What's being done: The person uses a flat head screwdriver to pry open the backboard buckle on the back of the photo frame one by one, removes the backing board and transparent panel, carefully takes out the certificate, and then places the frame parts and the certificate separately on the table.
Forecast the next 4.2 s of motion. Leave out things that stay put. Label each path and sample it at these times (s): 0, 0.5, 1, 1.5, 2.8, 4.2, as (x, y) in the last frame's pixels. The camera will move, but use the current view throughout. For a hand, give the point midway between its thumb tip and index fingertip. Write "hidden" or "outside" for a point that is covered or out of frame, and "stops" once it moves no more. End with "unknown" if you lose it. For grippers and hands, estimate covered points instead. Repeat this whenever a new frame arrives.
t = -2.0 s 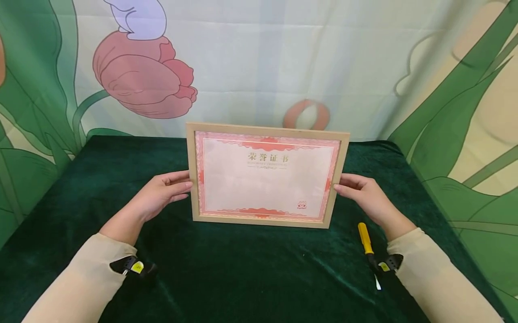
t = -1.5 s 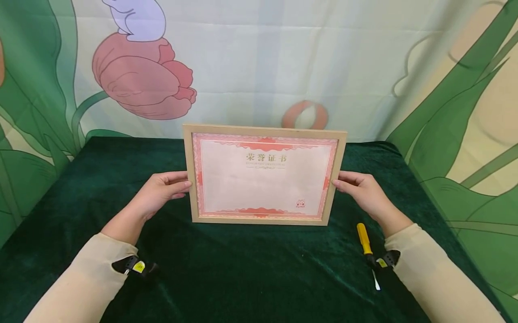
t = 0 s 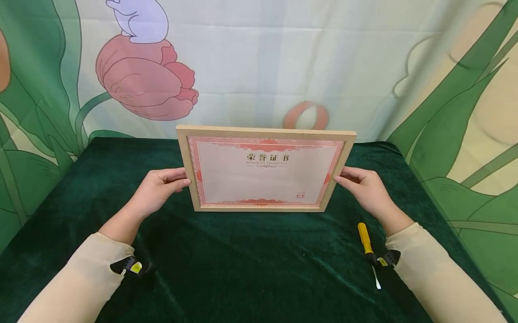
wooden photo frame: (263, 173) (264, 172) (264, 172) (263, 174) (267, 188) (269, 193)
left hand: (198, 174) (198, 174) (197, 173) (196, 174) (196, 182) (201, 185)
right hand: (328, 172) (330, 172) (330, 173) (329, 176) (333, 185) (333, 182)

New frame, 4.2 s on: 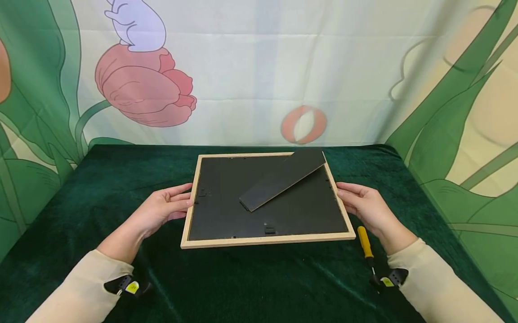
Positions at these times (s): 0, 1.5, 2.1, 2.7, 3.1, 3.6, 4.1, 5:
wooden photo frame: (268, 197) (268, 219) (267, 222) stops
yellow-handled flat head screwdriver: (368, 257) (368, 257) (368, 257) (368, 257) (368, 257) (368, 257) (368, 258) (344, 218)
left hand: (199, 190) (207, 211) stops
right hand: (331, 185) (325, 207) (322, 211) (319, 212) (319, 214) (335, 209) (349, 223) (348, 198)

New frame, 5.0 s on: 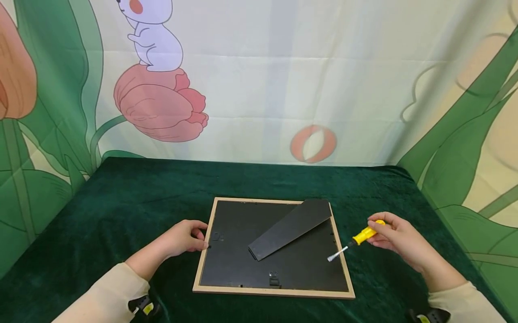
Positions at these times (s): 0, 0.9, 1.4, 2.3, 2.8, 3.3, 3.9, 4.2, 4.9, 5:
yellow-handled flat head screwdriver: (356, 240) (307, 238) (291, 241) (265, 244) (257, 244) (253, 245) (244, 243) (238, 243) (234, 239) (233, 240)
left hand: (213, 230) (214, 230) (213, 230) (216, 247) stops
right hand: (359, 218) (315, 227) (299, 232) (275, 236) (268, 236) (264, 238) (255, 238) (250, 239) (243, 235) (243, 234)

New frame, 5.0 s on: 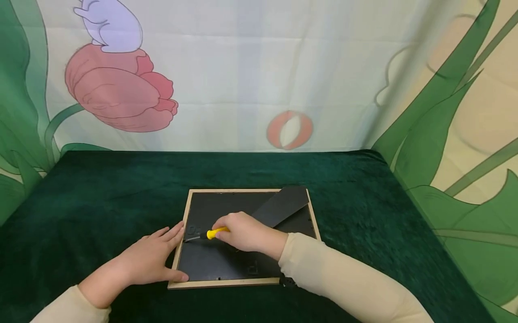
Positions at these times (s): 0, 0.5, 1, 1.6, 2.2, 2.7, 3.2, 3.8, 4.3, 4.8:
yellow-handled flat head screwdriver: (207, 235) (206, 229) (210, 230) (213, 233) (211, 234) (211, 235) (210, 234) (195, 231) (184, 228) (187, 227)
right hand: (219, 227) (220, 220) (233, 217) (239, 221) (237, 223) (237, 224) (237, 225) (210, 219) (188, 217) (192, 213)

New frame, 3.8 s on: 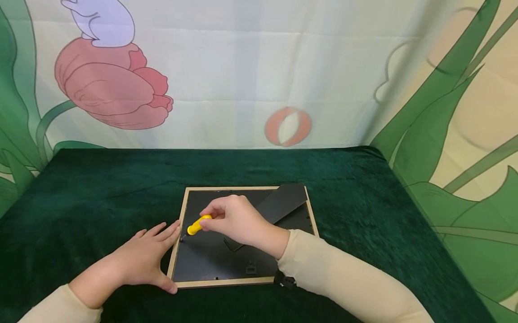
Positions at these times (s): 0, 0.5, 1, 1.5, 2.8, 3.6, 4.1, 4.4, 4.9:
yellow-handled flat head screwdriver: (191, 231) (179, 229) (183, 227) (214, 226) (226, 242) (220, 244) (222, 241) (220, 243) (221, 253)
right hand: (206, 218) (183, 216) (188, 213) (230, 202) (230, 208) (218, 215) (221, 212) (218, 215) (221, 228)

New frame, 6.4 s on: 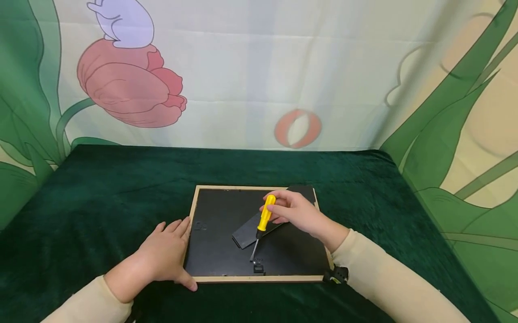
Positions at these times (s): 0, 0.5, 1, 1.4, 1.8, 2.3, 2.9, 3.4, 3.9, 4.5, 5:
yellow-handled flat head screwdriver: (261, 229) (283, 227) (272, 237) (272, 238) (270, 239) (267, 239) (269, 251) (276, 263) (278, 270) (278, 261) (284, 208)
right hand: (264, 202) (282, 200) (273, 207) (271, 210) (269, 211) (265, 210) (269, 231) (276, 253) (279, 265) (278, 247) (290, 195)

